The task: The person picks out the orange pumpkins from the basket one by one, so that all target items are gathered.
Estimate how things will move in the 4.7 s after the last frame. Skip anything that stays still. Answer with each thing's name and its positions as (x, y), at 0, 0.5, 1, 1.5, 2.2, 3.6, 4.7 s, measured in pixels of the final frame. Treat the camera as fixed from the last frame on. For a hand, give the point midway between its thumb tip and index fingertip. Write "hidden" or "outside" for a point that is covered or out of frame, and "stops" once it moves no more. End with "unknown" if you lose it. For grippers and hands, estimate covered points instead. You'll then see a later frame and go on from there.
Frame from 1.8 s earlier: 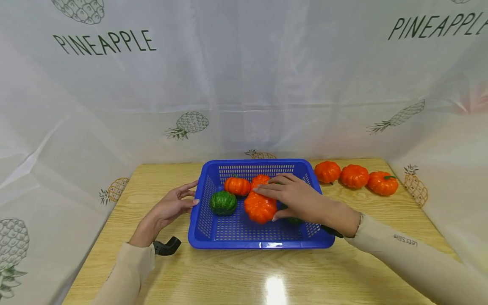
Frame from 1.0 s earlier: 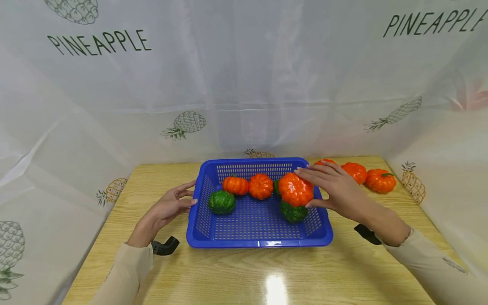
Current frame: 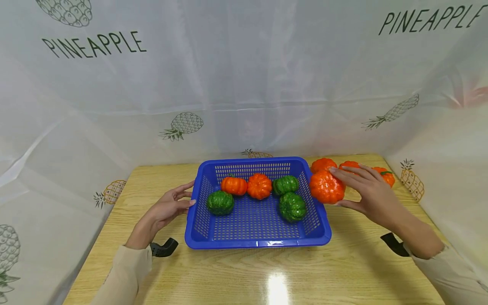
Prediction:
orange pumpkin: (326, 186) (338, 187) (339, 191) (333, 194) (327, 192) (326, 187) (326, 187)
right hand: (338, 189) (351, 191) (349, 196) (342, 199) (336, 194) (307, 179) (261, 190)

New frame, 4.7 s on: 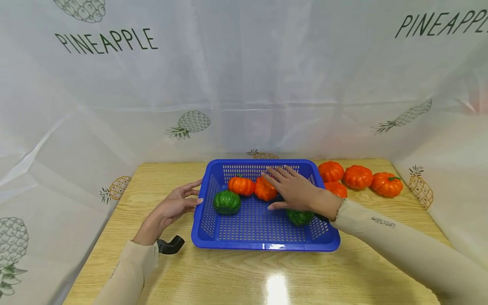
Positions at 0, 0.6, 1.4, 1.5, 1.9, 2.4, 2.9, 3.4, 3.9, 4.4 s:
orange pumpkin: (265, 188) (265, 189) (265, 190) (265, 191) (266, 190) (275, 185) (302, 185) (333, 183) (356, 190) (365, 198)
right hand: (267, 192) (264, 194) (267, 193) (267, 194) (267, 191) (280, 186) (310, 187) (344, 187) (367, 194) (377, 202)

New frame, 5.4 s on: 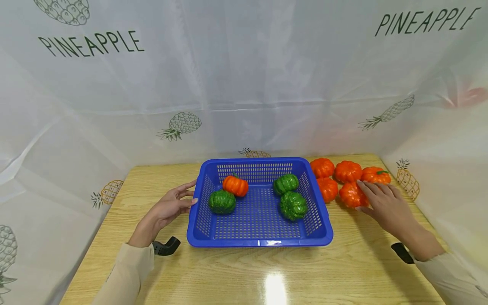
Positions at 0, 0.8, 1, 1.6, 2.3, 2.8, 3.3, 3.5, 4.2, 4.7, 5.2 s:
right hand: (362, 198) (358, 196) (358, 196) (354, 193) (313, 173) (269, 181) (246, 192) (241, 193) (233, 194) (238, 189) (246, 191)

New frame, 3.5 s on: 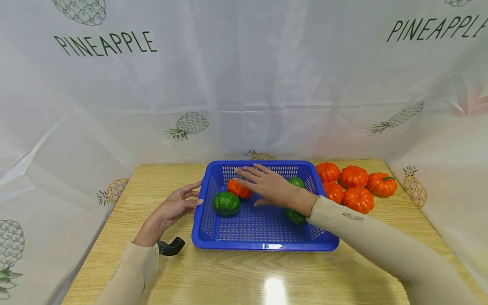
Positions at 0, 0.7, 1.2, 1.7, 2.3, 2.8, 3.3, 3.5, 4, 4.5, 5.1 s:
orange pumpkin: (239, 188) (238, 188) (241, 188) (250, 189) (272, 186) (299, 187) (326, 185) (335, 186) (358, 189) (379, 192) (393, 197)
right hand: (246, 195) (238, 196) (243, 191) (251, 193) (276, 189) (304, 190) (336, 189) (347, 191) (369, 194) (393, 200) (408, 203)

